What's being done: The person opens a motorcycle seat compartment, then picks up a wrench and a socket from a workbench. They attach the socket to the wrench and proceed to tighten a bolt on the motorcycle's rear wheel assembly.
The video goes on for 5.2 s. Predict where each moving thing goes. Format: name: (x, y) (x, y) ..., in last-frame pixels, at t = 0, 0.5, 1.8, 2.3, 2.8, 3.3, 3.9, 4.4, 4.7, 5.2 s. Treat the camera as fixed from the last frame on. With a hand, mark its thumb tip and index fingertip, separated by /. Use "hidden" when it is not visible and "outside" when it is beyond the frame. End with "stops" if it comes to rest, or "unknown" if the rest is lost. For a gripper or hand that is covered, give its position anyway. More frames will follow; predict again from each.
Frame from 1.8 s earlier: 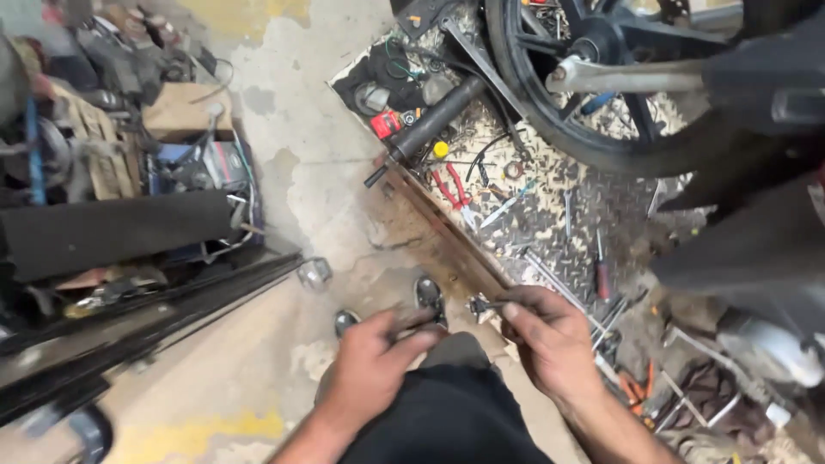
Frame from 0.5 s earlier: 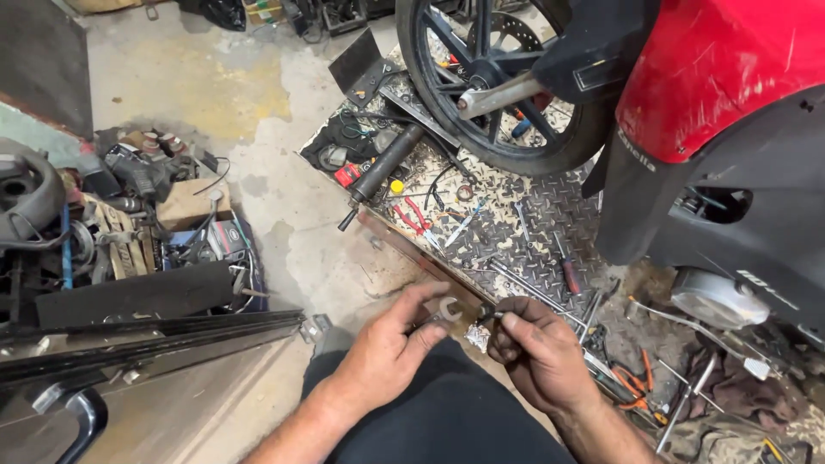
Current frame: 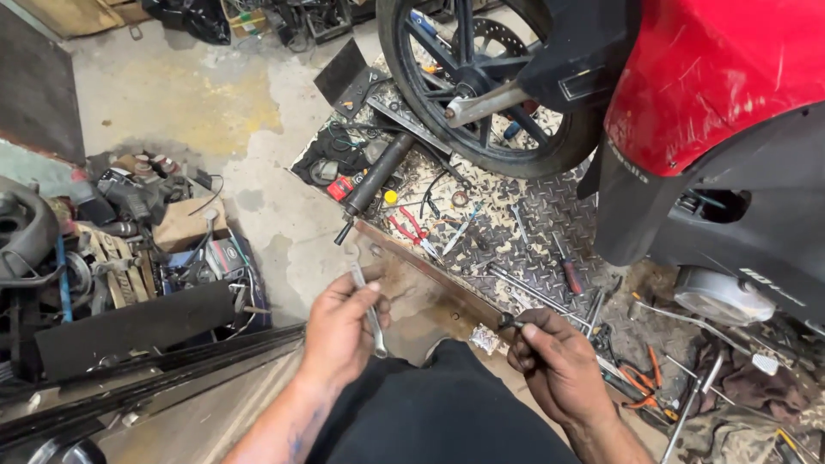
dark bolt with silver nut: (511, 321) (519, 320) (535, 349) (527, 349) (512, 348) (516, 342) (506, 331) (509, 316) (512, 321) (512, 329)
silver combination wrench: (369, 309) (314, 389) (524, 341) (518, 337) (504, 335) (503, 334) (482, 326) (459, 344) stops
left hand: (380, 290)/(383, 274) (322, 396)/(333, 390) (510, 353)/(527, 336) (511, 347)/(522, 342) (508, 349)/(509, 343) (504, 339)/(507, 336) (490, 327)/(490, 320) (491, 316)/(493, 306) (491, 324)/(495, 314) (494, 331)/(497, 320)
right hand: (525, 327)/(520, 323) (535, 328)/(534, 330) (545, 354)/(546, 358) (538, 356)/(539, 361) (528, 359)/(523, 362) (521, 355)/(524, 356) (513, 348)/(520, 339) (508, 323)/(528, 291) (512, 325)/(513, 300) (525, 327)/(511, 309)

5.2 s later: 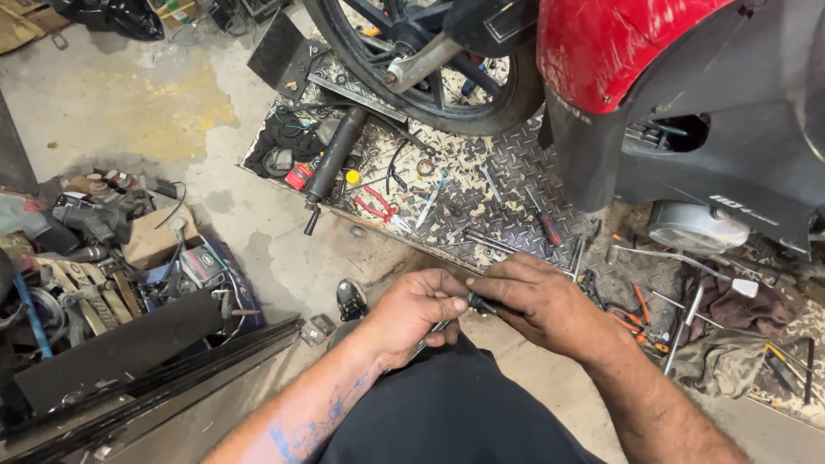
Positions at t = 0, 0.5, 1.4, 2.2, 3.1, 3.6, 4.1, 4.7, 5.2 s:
dark bolt with silver nut: (480, 304) (479, 301) (427, 317) (370, 294) (412, 264) (425, 290) (418, 267) (408, 237) (421, 259)
silver combination wrench: (432, 331) (449, 310) (403, 319) (350, 308) (381, 287) (397, 308) (361, 280) (377, 266) (383, 256)
silver combination wrench: (516, 271) (516, 271) (516, 271) hidden (477, 251) (456, 222) (386, 292) (455, 260) (460, 254)
left hand: (464, 307)/(467, 296) (464, 300)/(463, 296) (413, 309)/(400, 312) (357, 291)/(347, 302) (395, 256)/(379, 268) (419, 280)/(400, 286) (374, 213)/(359, 228) (398, 231)/(373, 241) (416, 250)/(396, 268)
right hand: (490, 301)/(473, 286) (483, 309)/(490, 299) (428, 333)/(434, 312) (517, 279)/(516, 276) (497, 243)/(494, 247) (456, 209)/(461, 198) (386, 308)/(364, 299) (477, 284)/(474, 274) (495, 258)/(473, 240)

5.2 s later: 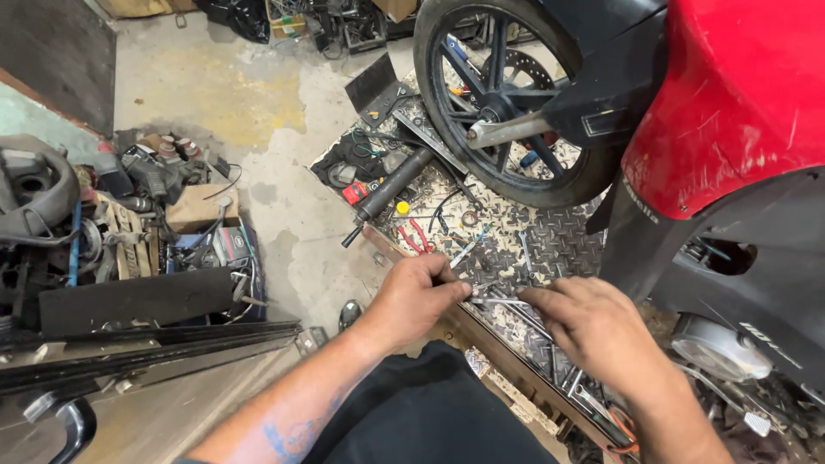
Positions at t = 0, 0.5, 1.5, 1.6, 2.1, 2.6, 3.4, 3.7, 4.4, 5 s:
dark bolt with silver nut: (472, 295) (468, 293) (516, 329) (519, 332) (537, 352) (524, 357) (511, 346) (510, 342) (513, 361) (500, 346)
silver combination wrench: (438, 282) (446, 288) (484, 318) (489, 320) (512, 337) (498, 333) (486, 320) (489, 317) (485, 338) (473, 328)
silver combination wrench: (505, 302) (496, 307) (551, 341) (558, 347) (562, 390) (555, 375) (540, 362) (534, 359) (540, 377) (533, 403)
left hand: (468, 286)/(448, 296) (464, 289)/(450, 301) (508, 323)/(498, 326) (507, 331)/(500, 323) (525, 347)/(527, 336) (507, 343)/(510, 335) (497, 328)/(485, 331) (503, 326)/(494, 334) (495, 350)/(498, 342) (484, 342)/(490, 335)
right hand: (538, 315)/(522, 292) (513, 319)/(514, 323) (526, 338)/(529, 332) (534, 341)/(532, 343) (549, 365)/(548, 368) (516, 370)/(527, 359) (502, 357)/(514, 350) (504, 353)/(513, 346) (505, 373)/(511, 366) (522, 414)/(524, 415)

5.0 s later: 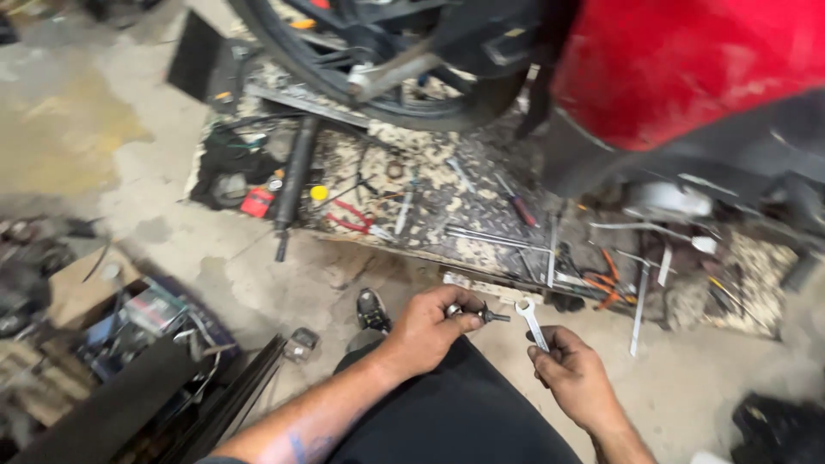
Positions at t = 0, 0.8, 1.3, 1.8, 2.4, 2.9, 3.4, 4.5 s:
dark bolt with silver nut: (494, 316) (323, 257) outside outside hidden hidden hidden outside
silver combination wrench: (460, 311) (298, 277) outside outside hidden hidden hidden outside
silver combination wrench: (535, 330) (491, 224) hidden hidden hidden hidden hidden (459, 225)
left hand: (477, 320)/(479, 309) (317, 268)/(310, 264) outside outside (114, 336)/(116, 337) unknown
right hand: (531, 349)/(533, 348) (493, 240)/(493, 225) (317, 195)/(309, 176) unknown

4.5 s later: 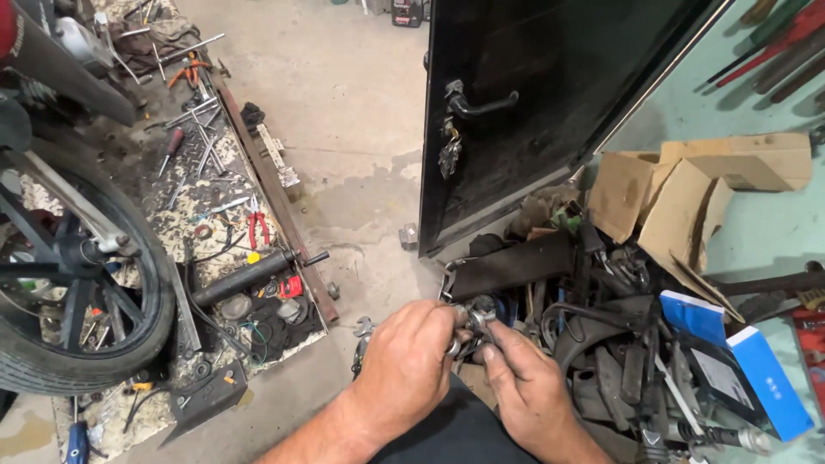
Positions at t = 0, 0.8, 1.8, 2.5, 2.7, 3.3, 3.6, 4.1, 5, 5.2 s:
dark bolt with silver nut: (474, 322) (461, 318) (420, 280) (410, 292) (411, 293) (418, 302) (413, 307) (346, 257) (179, 158) (179, 168)
silver combination wrench: (458, 338) (402, 320) (408, 294) (410, 330) (406, 318) (392, 330) (392, 331) (328, 278) (152, 172) hidden
offset ring wrench: (490, 335) (478, 359) (421, 331) (388, 342) (398, 325) (451, 316) (441, 317) (363, 273) (122, 149) (163, 149)
left hand: (446, 340)/(455, 326) (442, 355)/(434, 291) (431, 292)/(435, 276) (409, 306)/(416, 322) (405, 307)/(408, 307) (408, 314)/(414, 291) (410, 321)/(412, 297) (346, 263)/(346, 253) (187, 164)/(172, 152) (177, 171)/(178, 165)
right hand: (491, 354)/(490, 322) (474, 335)/(461, 325) (436, 359)/(441, 350) (418, 315)/(421, 298) (426, 308)/(426, 295) (439, 309)/(448, 306) (431, 318)/(439, 309) (411, 298)/(405, 289) (246, 201)/(234, 224) (257, 184)/(247, 190)

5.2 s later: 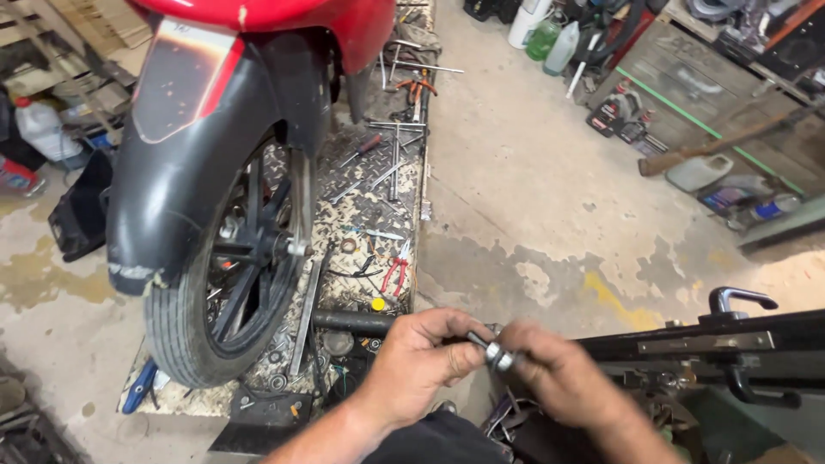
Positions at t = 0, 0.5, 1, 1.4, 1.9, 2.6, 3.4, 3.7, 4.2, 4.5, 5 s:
dark bolt with silver nut: (487, 348) (420, 299) (447, 344) (438, 304) (415, 301) (427, 307) (447, 338) (426, 312) (443, 338) (418, 309) (468, 330)
silver combination wrench: hidden hidden hidden (428, 349) (422, 353) (415, 359) hidden hidden hidden (418, 364) (444, 390)
offset ring wrench: (516, 362) (452, 320) (478, 330) (455, 340) (441, 334) (447, 339) (474, 323) (457, 331) (475, 320) (452, 339) (489, 315)
left hand: (485, 352)/(487, 343) (424, 305)/(424, 299) (449, 347)/(447, 333) (432, 307)/(434, 301) (417, 304)/(414, 298) (424, 315)/(424, 307) (441, 334)/(442, 331) (424, 317)/(423, 309) (440, 334)/(442, 329) (409, 314)/(413, 306) (458, 328)/(461, 327)
right hand: (511, 359)/(497, 359) (465, 342)/(462, 348) (482, 307)/(502, 312) (430, 366)/(428, 362) (442, 382)/(454, 358) (436, 368)/(432, 376) (477, 308)/(471, 297) (480, 360)/(485, 349) (490, 294)/(488, 299) (461, 381)/(453, 328) (484, 309)/(483, 299)

